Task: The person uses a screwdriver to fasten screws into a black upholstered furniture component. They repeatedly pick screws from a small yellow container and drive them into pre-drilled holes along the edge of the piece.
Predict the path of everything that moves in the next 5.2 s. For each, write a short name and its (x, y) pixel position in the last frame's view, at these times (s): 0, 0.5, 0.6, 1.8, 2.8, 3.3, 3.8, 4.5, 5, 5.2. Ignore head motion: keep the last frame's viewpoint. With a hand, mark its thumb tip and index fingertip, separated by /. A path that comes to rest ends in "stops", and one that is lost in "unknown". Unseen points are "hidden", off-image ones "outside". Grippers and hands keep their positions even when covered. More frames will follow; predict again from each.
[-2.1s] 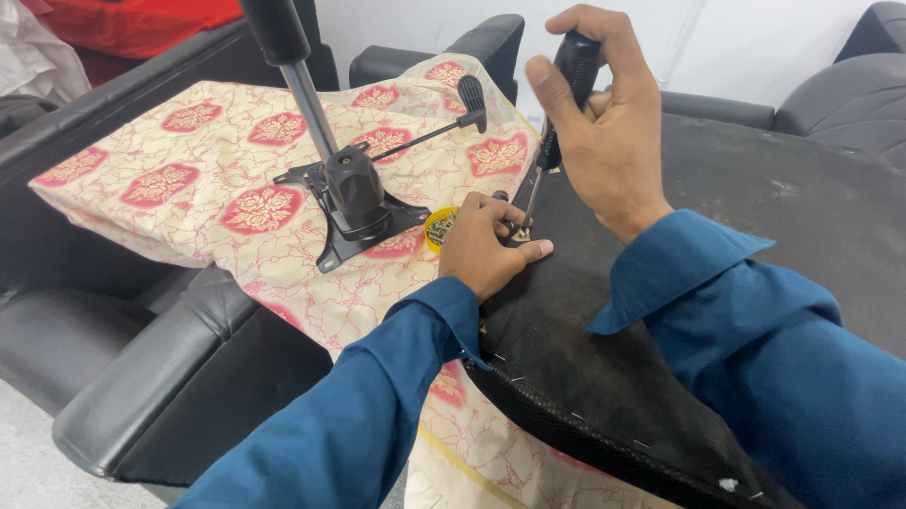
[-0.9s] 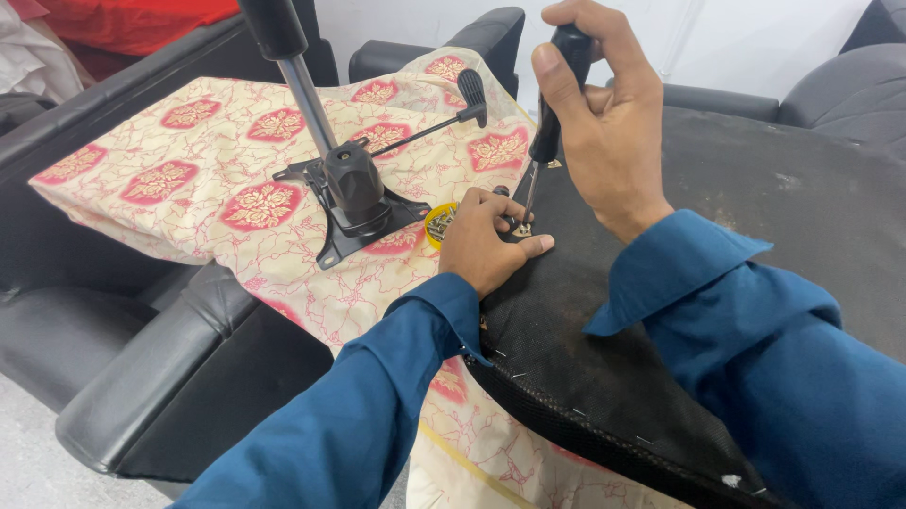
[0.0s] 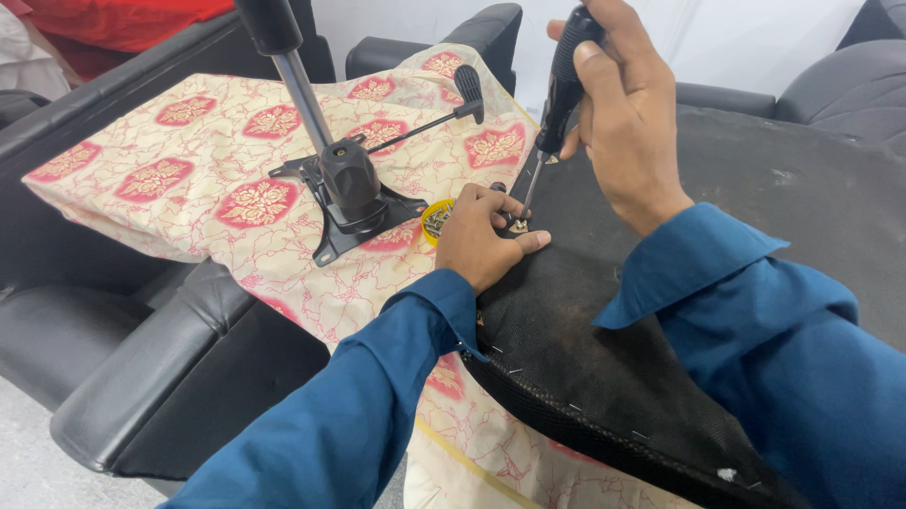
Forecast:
right hand: (588, 53)/outside (578, 50)/(567, 26) (593, 50)/(569, 11) (580, 47)/(569, 18) (576, 54)/(577, 6) (575, 56)/(572, 4) (594, 56)/(571, 2) (598, 46)/outside (585, 36)/(574, 5) (591, 39)/outside

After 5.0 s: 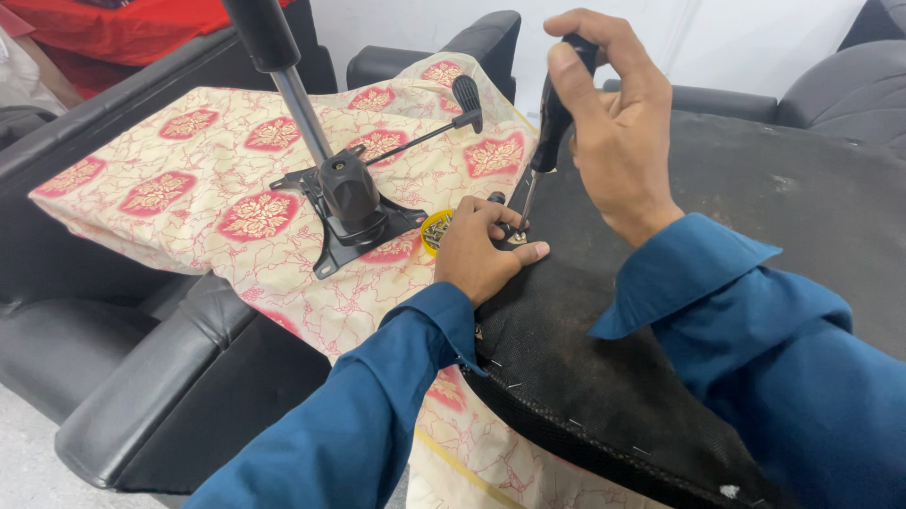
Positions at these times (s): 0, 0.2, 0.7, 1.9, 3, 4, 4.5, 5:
black-handled screwdriver: (552, 127) (543, 127) (550, 129) (552, 130) (559, 133) (551, 144) (545, 145) (543, 140)
right hand: (562, 63)/(551, 34) (568, 66)/(549, 18) (575, 64)/(557, 17) (578, 65)/(554, 28) (582, 70)/(566, 21) (576, 78)/(553, 45) (544, 88)/(539, 60) (537, 82)/(537, 50)

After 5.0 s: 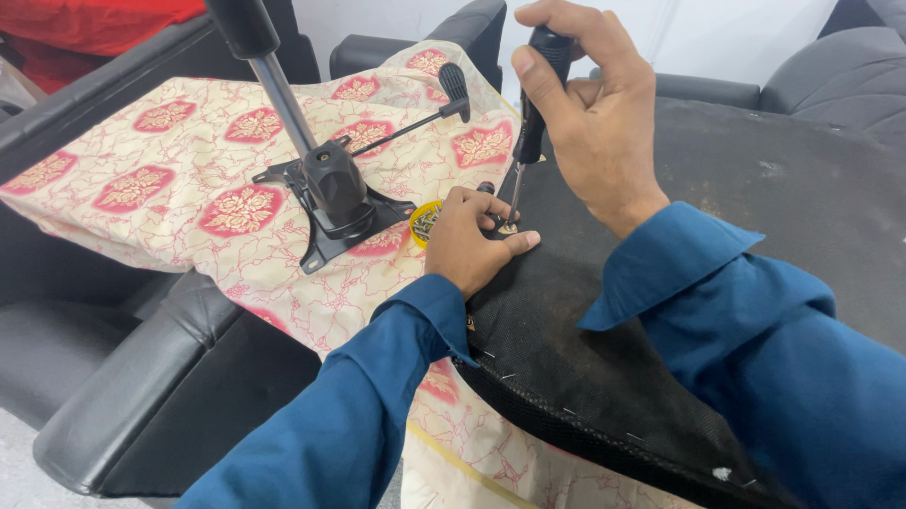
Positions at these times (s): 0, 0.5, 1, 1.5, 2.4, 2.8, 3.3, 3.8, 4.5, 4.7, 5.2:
left hand: (534, 241)/(507, 219) (536, 241)/(508, 218) (535, 243)/(508, 220) (538, 242)/(511, 218) (532, 244)/(506, 223) (535, 243)/(509, 220) (533, 242)/(506, 221) (533, 239)/(506, 218) (525, 233)/(506, 221) (524, 234)/(507, 223) (519, 230)/(506, 225)
right hand: (527, 60)/(527, 24) (554, 62)/(548, 7) (563, 63)/(539, 27) (549, 68)/(540, 28) (548, 64)/(547, 27) (531, 68)/(537, 25) (530, 60)/(528, 24) (528, 58)/(536, 19) (553, 68)/(567, 23) (548, 74)/(562, 32) (537, 64)/(539, 32)

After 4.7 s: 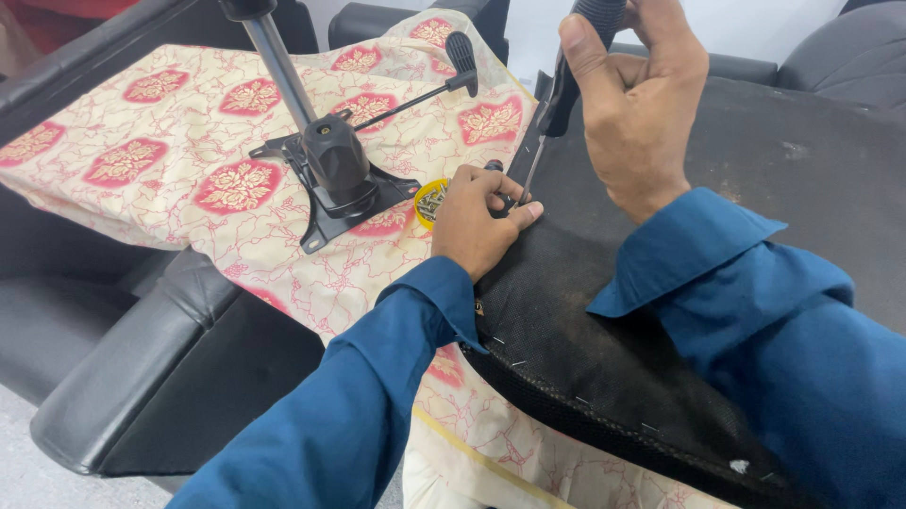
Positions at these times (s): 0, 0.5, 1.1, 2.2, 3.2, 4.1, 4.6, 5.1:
black-handled screwdriver: (562, 93) (551, 92) (538, 94) (658, 101) (661, 241) stops
left hand: (538, 213)/(520, 201) (532, 208)/(518, 203) (530, 206)/(517, 200) (527, 208)/(514, 197) (498, 214)/(486, 213) (423, 217)/(433, 201) (428, 213)/(430, 198) (430, 210)/(444, 196)
right hand: (577, 32)/outside (567, 20)/outside (553, 33)/outside outside (601, 147)/(606, 125) (570, 192)/(564, 176) (549, 226)/(544, 209) (551, 224)/(545, 208)

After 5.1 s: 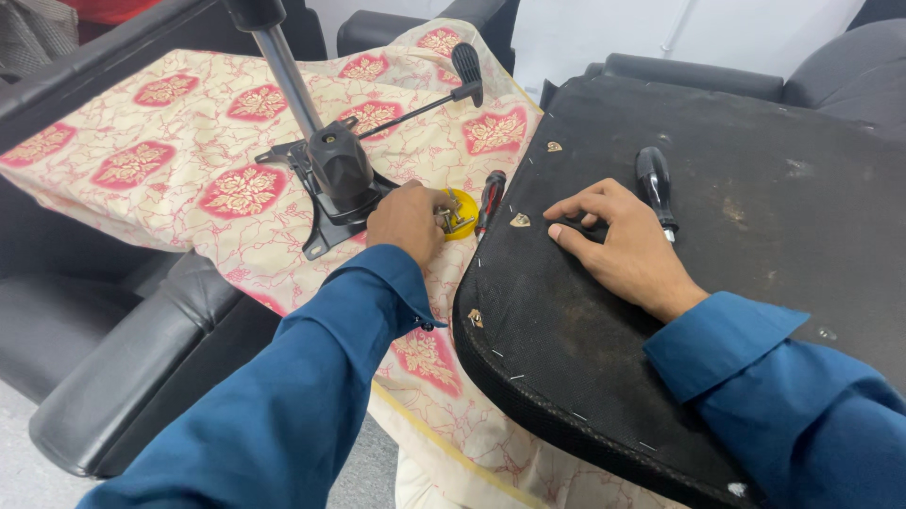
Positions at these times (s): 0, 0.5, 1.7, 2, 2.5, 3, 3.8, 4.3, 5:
black-handled screwdriver: (662, 213) (662, 213) (606, 224) (583, 214) (555, 174) (528, 158) (502, 166) (510, 170) (507, 172)
small metal screw: hidden (445, 199) (476, 310) (478, 314) (476, 299) (473, 299) stops
left hand: (436, 220)/(450, 206) (450, 196)/(450, 193) (474, 307)/(481, 308) (477, 317)/(485, 308) (479, 314)/(482, 294) (475, 307)/(480, 294) (474, 312)/(478, 296) (469, 310)/(474, 296) (464, 308)/(475, 295)
right hand: (554, 235)/(549, 219) (572, 218)/(567, 205) (595, 207)/(617, 154) (580, 192)/(627, 132) (541, 168)/(636, 43) (502, 176)/(592, 14) (485, 190)/(546, 15) (494, 185)/(563, 11) (487, 187)/(558, 13)

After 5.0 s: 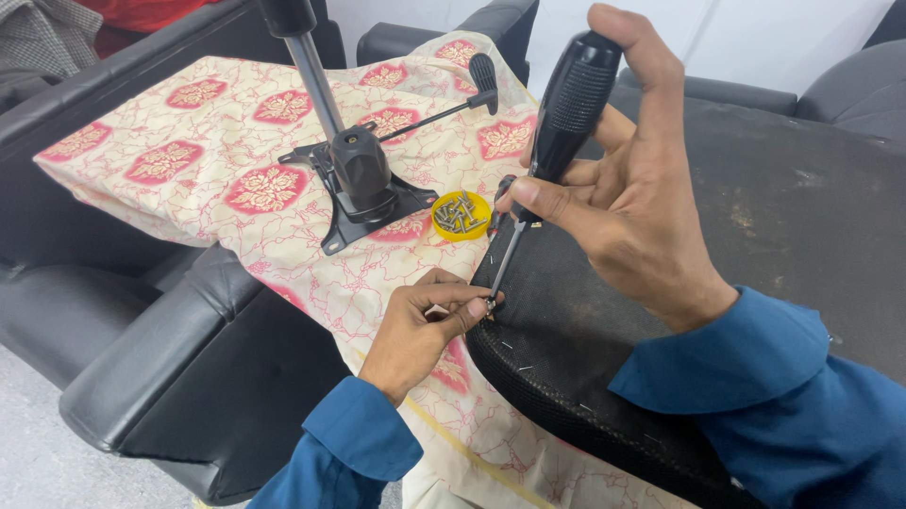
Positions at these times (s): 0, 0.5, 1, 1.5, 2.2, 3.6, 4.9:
black-handled screwdriver: (545, 167) (539, 171) (556, 178) (578, 181) (556, 181) (523, 184) (516, 183)
right hand: (520, 184)/(603, 15) (515, 191)/(591, 27) (519, 207)/(613, 33) (528, 216)/(632, 57) (531, 200)/(602, 46) (531, 165)/(559, 32) (533, 133)/(522, 41)

